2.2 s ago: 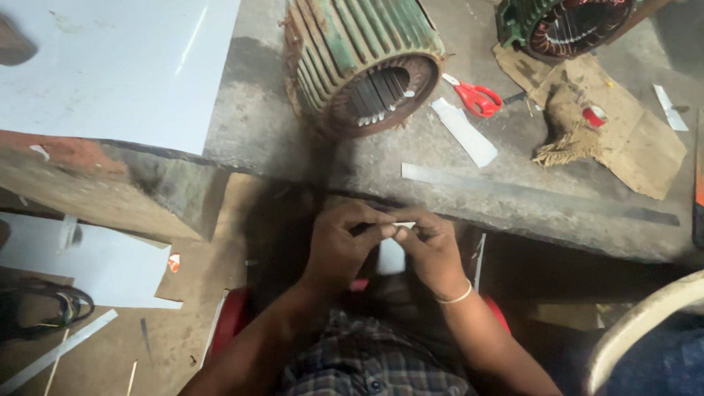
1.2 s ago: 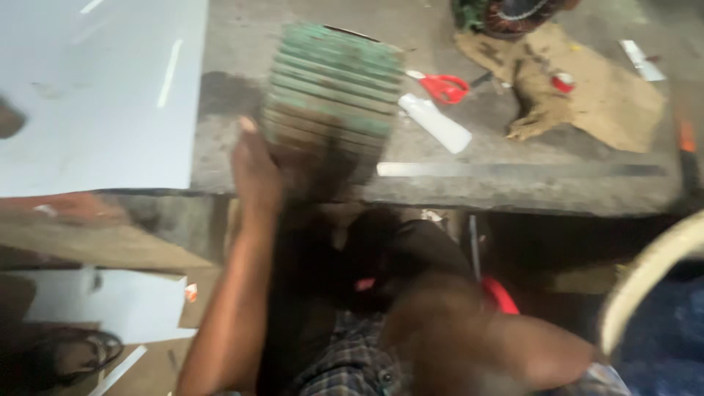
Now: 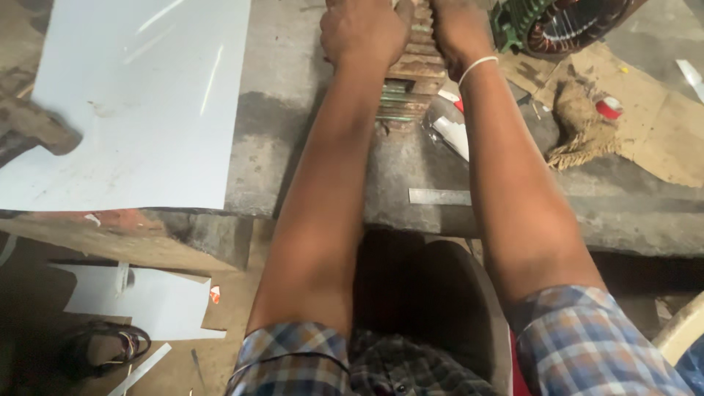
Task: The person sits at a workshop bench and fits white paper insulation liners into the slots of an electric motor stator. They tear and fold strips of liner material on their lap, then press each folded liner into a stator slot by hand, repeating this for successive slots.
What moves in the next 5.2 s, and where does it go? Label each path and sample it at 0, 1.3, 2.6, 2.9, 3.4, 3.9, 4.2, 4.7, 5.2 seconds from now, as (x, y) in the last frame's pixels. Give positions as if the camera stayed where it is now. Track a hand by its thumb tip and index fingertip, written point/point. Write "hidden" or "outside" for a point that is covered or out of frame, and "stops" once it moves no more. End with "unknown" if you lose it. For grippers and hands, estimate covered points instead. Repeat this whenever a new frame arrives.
rusty green motor stator: (401, 66) (382, 109) (366, 118) stops
white paper liner strip: hidden (457, 240) (423, 223) (398, 164) (395, 162) (399, 170) (397, 167) (405, 168) (399, 165)
left hand: outside (386, 42)/(381, 46) (390, 265)/(379, 233) (377, 259)/(377, 239) (385, 273)/(391, 255) (382, 275)/(391, 257) (379, 277)/(388, 257) (372, 274)/(374, 259) (363, 260)/(363, 249)
right hand: outside/(422, 10) (454, 215)/(450, 202) (411, 224)/(426, 205) (402, 165)/(408, 158) (403, 164)/(407, 161) (398, 180)/(404, 159) (396, 172)/(407, 158) (399, 181)/(398, 172) (395, 169)/(395, 164)

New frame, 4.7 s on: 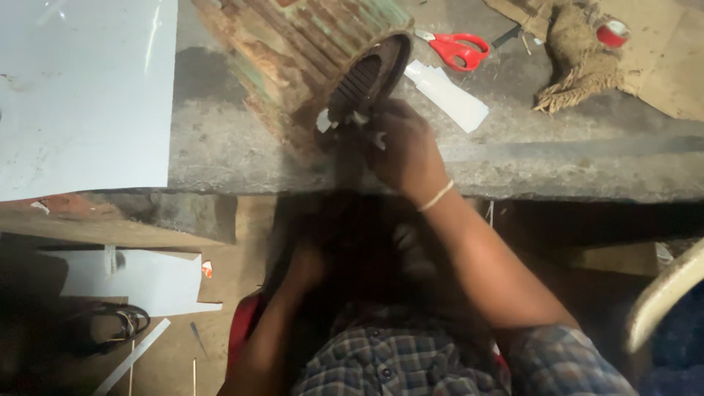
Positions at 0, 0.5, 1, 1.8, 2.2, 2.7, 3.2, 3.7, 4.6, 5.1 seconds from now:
rusty green motor stator: (313, 64) (313, 64) (313, 64) (310, 45) (311, 39) (310, 39) (299, 94) stops
white paper liner strip: (363, 120) (359, 116) (362, 113) (355, 108) (355, 108) (353, 110) (352, 114) stops
white paper liner strip: hidden hidden hidden hidden hidden hidden (453, 89) (399, 258) (398, 285) (395, 286)
left hand: (349, 239)/(351, 224) (339, 226)/(339, 214) (320, 222)/(320, 214) outside outside outside (273, 183)/(266, 177) (379, 244)/(374, 224) (384, 255)/(382, 243) (389, 261)/(388, 251)
right hand: (363, 137)/(362, 126) (358, 123)/(358, 117) (359, 121)/(360, 110) (362, 115)/(370, 112) (354, 123)/(371, 115) (362, 125)/(369, 119) (446, 83)/(461, 70) (400, 246)/(404, 237) (398, 256)/(397, 248) (404, 252)/(402, 245)

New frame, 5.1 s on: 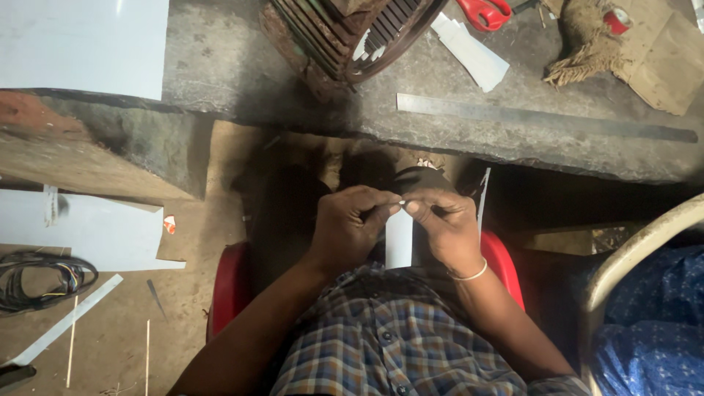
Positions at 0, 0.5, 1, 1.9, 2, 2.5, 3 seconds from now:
white paper liner strip: (398, 236) (397, 229) (389, 226) (383, 235) (381, 232) (390, 227) (393, 194)
left hand: (399, 208)/(398, 199) (401, 208)/(396, 197) (394, 205)/(394, 202) (383, 217)/(386, 216) (383, 212)/(387, 212) (388, 229)/(387, 228) (358, 195)/(359, 193)
right hand: (407, 206)/(404, 199) (410, 201)/(410, 198) (410, 206)/(403, 206) (407, 219)/(398, 220) (406, 213)/(397, 217) (401, 214)/(394, 213) (402, 194)/(410, 183)

